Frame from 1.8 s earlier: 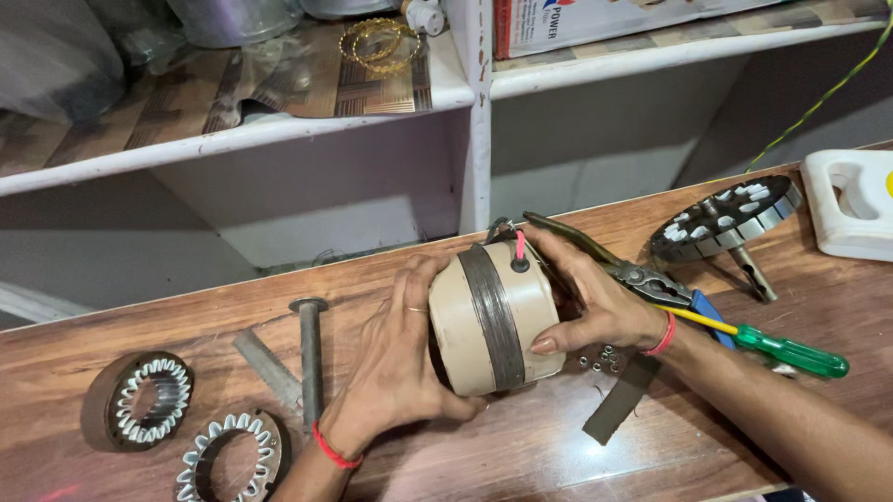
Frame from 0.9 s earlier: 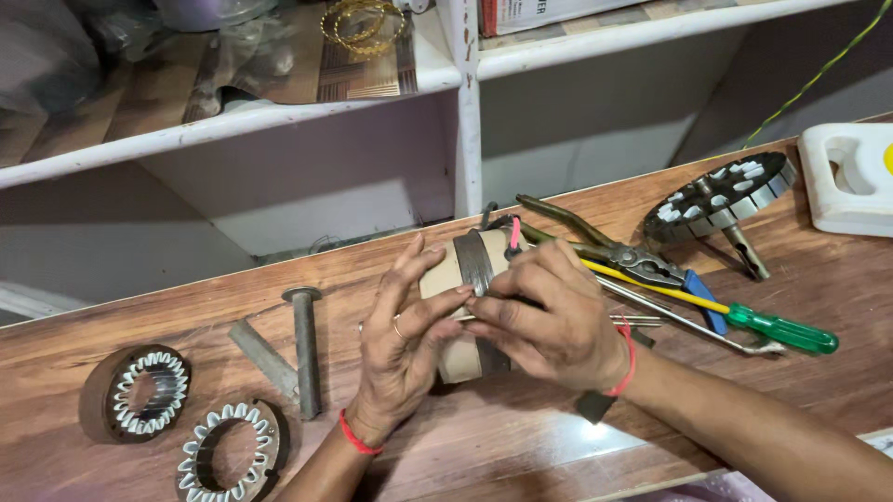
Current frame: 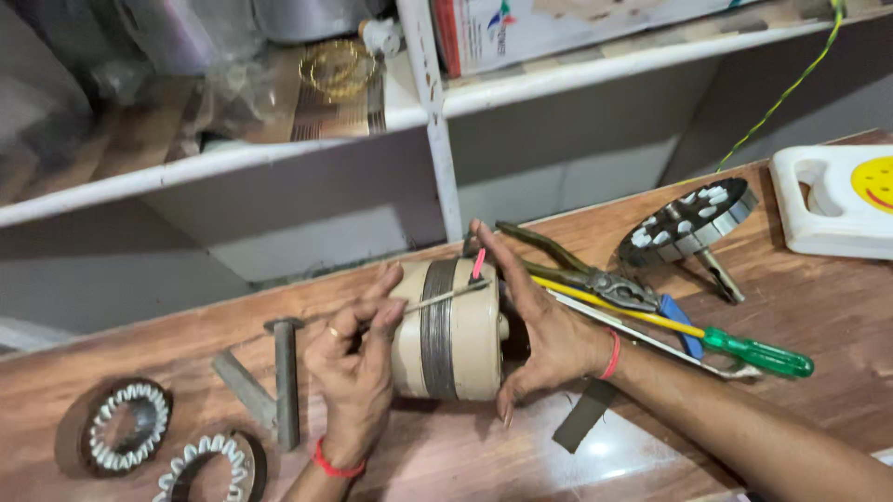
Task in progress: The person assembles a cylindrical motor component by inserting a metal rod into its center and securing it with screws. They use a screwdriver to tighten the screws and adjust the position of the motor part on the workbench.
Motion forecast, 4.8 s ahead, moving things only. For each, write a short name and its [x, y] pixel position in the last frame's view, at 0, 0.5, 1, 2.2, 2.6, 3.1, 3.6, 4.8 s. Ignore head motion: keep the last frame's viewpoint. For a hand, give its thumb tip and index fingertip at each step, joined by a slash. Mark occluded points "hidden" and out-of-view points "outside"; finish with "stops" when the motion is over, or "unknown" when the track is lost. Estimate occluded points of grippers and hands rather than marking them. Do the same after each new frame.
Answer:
beige cylindrical motor: [444, 329] [438, 336] [443, 337] [473, 338] stops
long thin metal bolt: [426, 303] [430, 305] [427, 314] [466, 357] [446, 339] [432, 450] [417, 451] [409, 425]
left hand: [396, 307]/[399, 305] [396, 308]/[400, 301] [396, 325]/[404, 321] [446, 366]/[423, 358] [411, 362]/[422, 338] [410, 477]/[418, 464] [399, 478]/[401, 465] [391, 443]/[399, 420]
right hand: [505, 426]/[488, 226] [494, 438]/[484, 237] [484, 417]/[471, 245] [549, 383]/[477, 249] [529, 382]/[478, 250] [533, 376]/[474, 255] [531, 377]/[472, 254] [519, 383]/[471, 254]

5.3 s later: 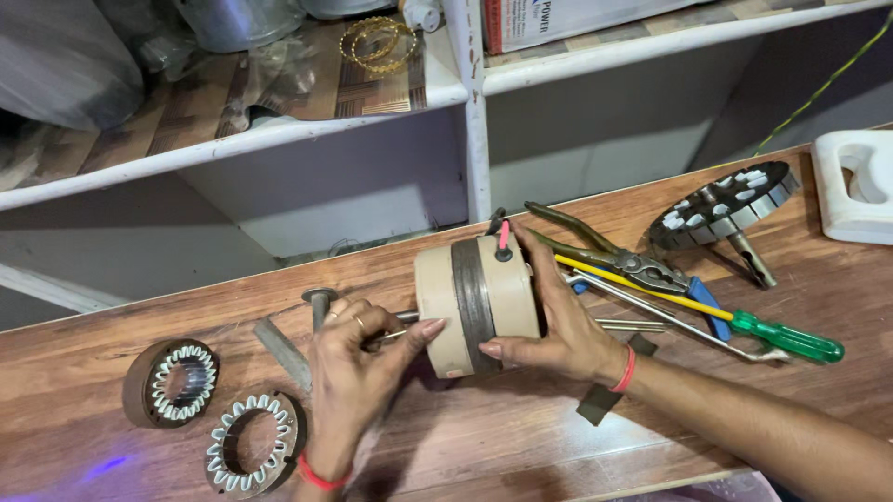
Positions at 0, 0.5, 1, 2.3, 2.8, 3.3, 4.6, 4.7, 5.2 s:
long thin metal bolt: [395, 335] [383, 306] [369, 303] [393, 322] [403, 327] hidden hidden hidden hidden
left hand: [433, 331]/[401, 345] [418, 303]/[390, 314] [407, 301]/[398, 302] [390, 331]/[392, 316] [375, 341]/[393, 322] [439, 400]/[404, 226] [461, 386]/[439, 250] [460, 387]/[436, 254] [472, 414]/[407, 260]
right hand: [488, 353]/[510, 221] [524, 376]/[517, 214] [514, 375]/[517, 222] [518, 373]/[497, 234] [521, 371]/[497, 236] [517, 369]/[494, 232] [515, 379]/[498, 240] [514, 377]/[496, 242] [511, 378]/[494, 235]

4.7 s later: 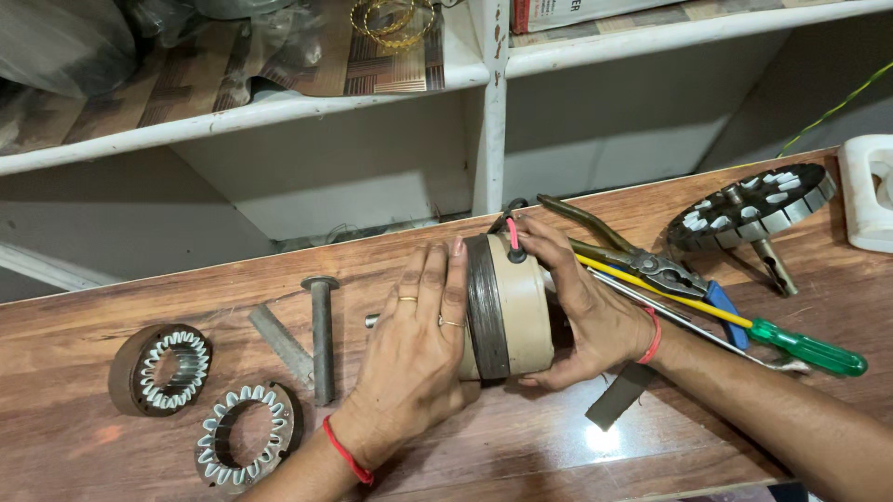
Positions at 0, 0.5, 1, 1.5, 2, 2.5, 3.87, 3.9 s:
left hand: [471, 387]/[455, 246] [483, 416]/[425, 252] [380, 383]/[395, 356] [393, 371]/[403, 364] [400, 366]/[395, 356] [402, 372]/[412, 353] [461, 388]/[439, 260] [460, 387]/[439, 260]

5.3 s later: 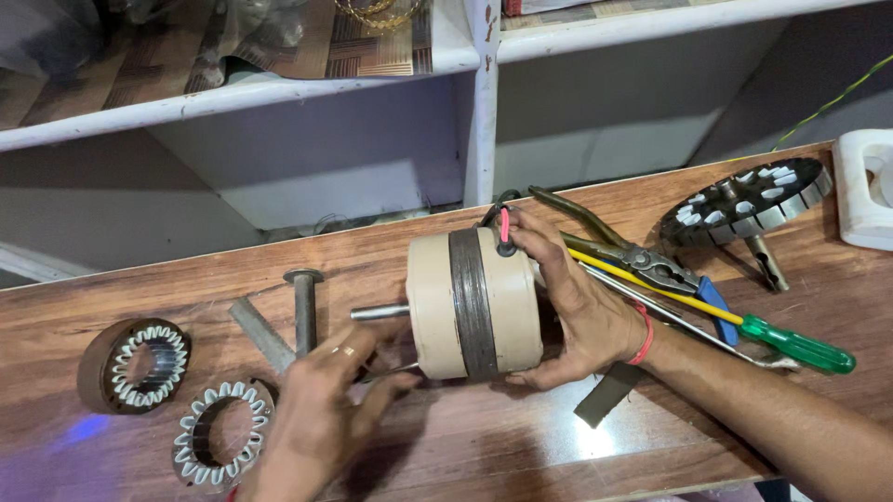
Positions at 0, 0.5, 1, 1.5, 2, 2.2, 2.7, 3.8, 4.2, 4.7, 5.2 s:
left hand: [420, 376]/[411, 309] [367, 381]/[391, 360] [379, 367]/[394, 378] [359, 368]/[371, 356] [381, 369]/[394, 361] [384, 367]/[391, 379] [389, 378]/[393, 371] [453, 393]/[447, 255] [451, 387]/[444, 248] [404, 397]/[394, 363] [369, 377]/[382, 365]

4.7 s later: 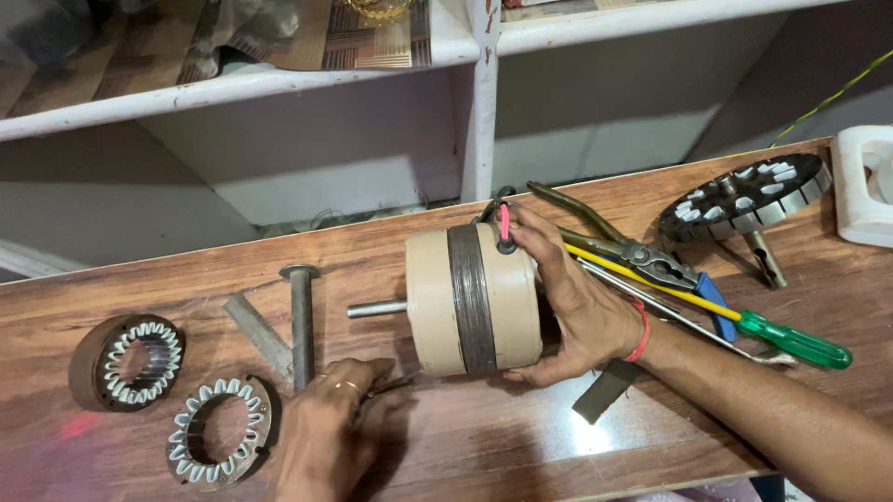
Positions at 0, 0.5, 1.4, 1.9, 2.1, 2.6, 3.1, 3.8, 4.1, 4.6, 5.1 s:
long thin metal bolt: [393, 383] [394, 371] [407, 374] [398, 373] [404, 371] [400, 371] [404, 367] [414, 381] [408, 371] [538, 352] [552, 353]
left hand: [399, 398]/[388, 364] [363, 379]/[376, 367] [395, 385]/[406, 382] [396, 383]/[372, 321] [403, 434]/[362, 316] [389, 367]/[351, 332] [394, 367]/[399, 366] [405, 381]/[408, 373] [392, 367]/[393, 357] [407, 374]/[395, 374] [523, 372]/[396, 276]
right hand: [513, 377]/[507, 226] [509, 378]/[502, 225] [508, 382]/[502, 227] [505, 383]/[506, 232] [509, 381]/[506, 231] [507, 378]/[503, 231] [507, 377]/[504, 226] [511, 382]/[503, 238] [505, 380]/[503, 226] [505, 381]/[501, 233] [550, 402]/[507, 243]

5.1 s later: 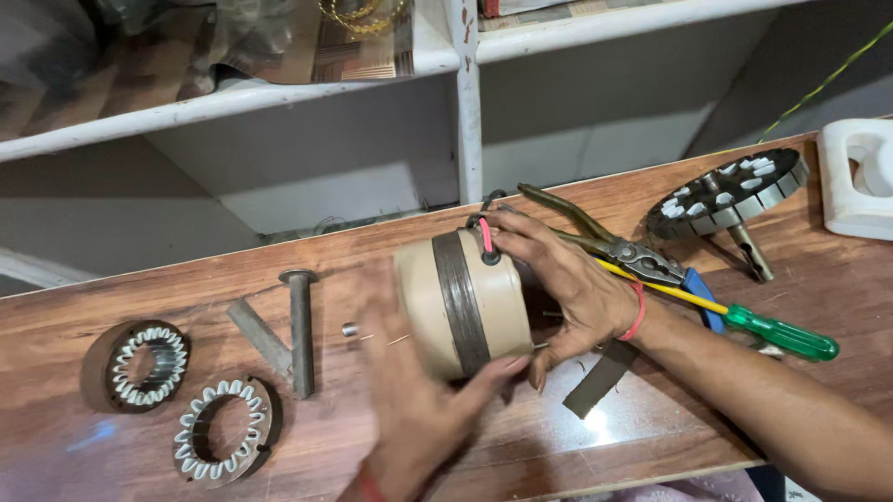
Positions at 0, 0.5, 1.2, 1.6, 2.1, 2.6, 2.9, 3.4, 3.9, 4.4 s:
beige cylindrical motor: [462, 303] [460, 292] [473, 289] [469, 289] [461, 295] [463, 293] [460, 294] [471, 298] [504, 349] [510, 346]
long thin metal bolt: [539, 346] [536, 349] [447, 366] [433, 381] [430, 385] [431, 385] [431, 387] [438, 404] hidden hidden
left hand: [513, 364]/[390, 273] [531, 345]/[390, 241] [441, 347]/[452, 186] [430, 363]/[445, 214] [428, 363]/[444, 212] [435, 366]/[435, 204] [447, 382]/[430, 202] [448, 386]/[429, 228] [499, 352]/[497, 319] [493, 348]/[480, 306]
right hand: [540, 393]/[495, 241] [540, 311]/[505, 201] [545, 296]/[511, 211] [553, 345]/[498, 209] [540, 341]/[491, 215] [530, 337]/[483, 220] [548, 333]/[489, 214] [545, 344]/[488, 215] [564, 323]/[486, 247] [543, 325]/[487, 246]

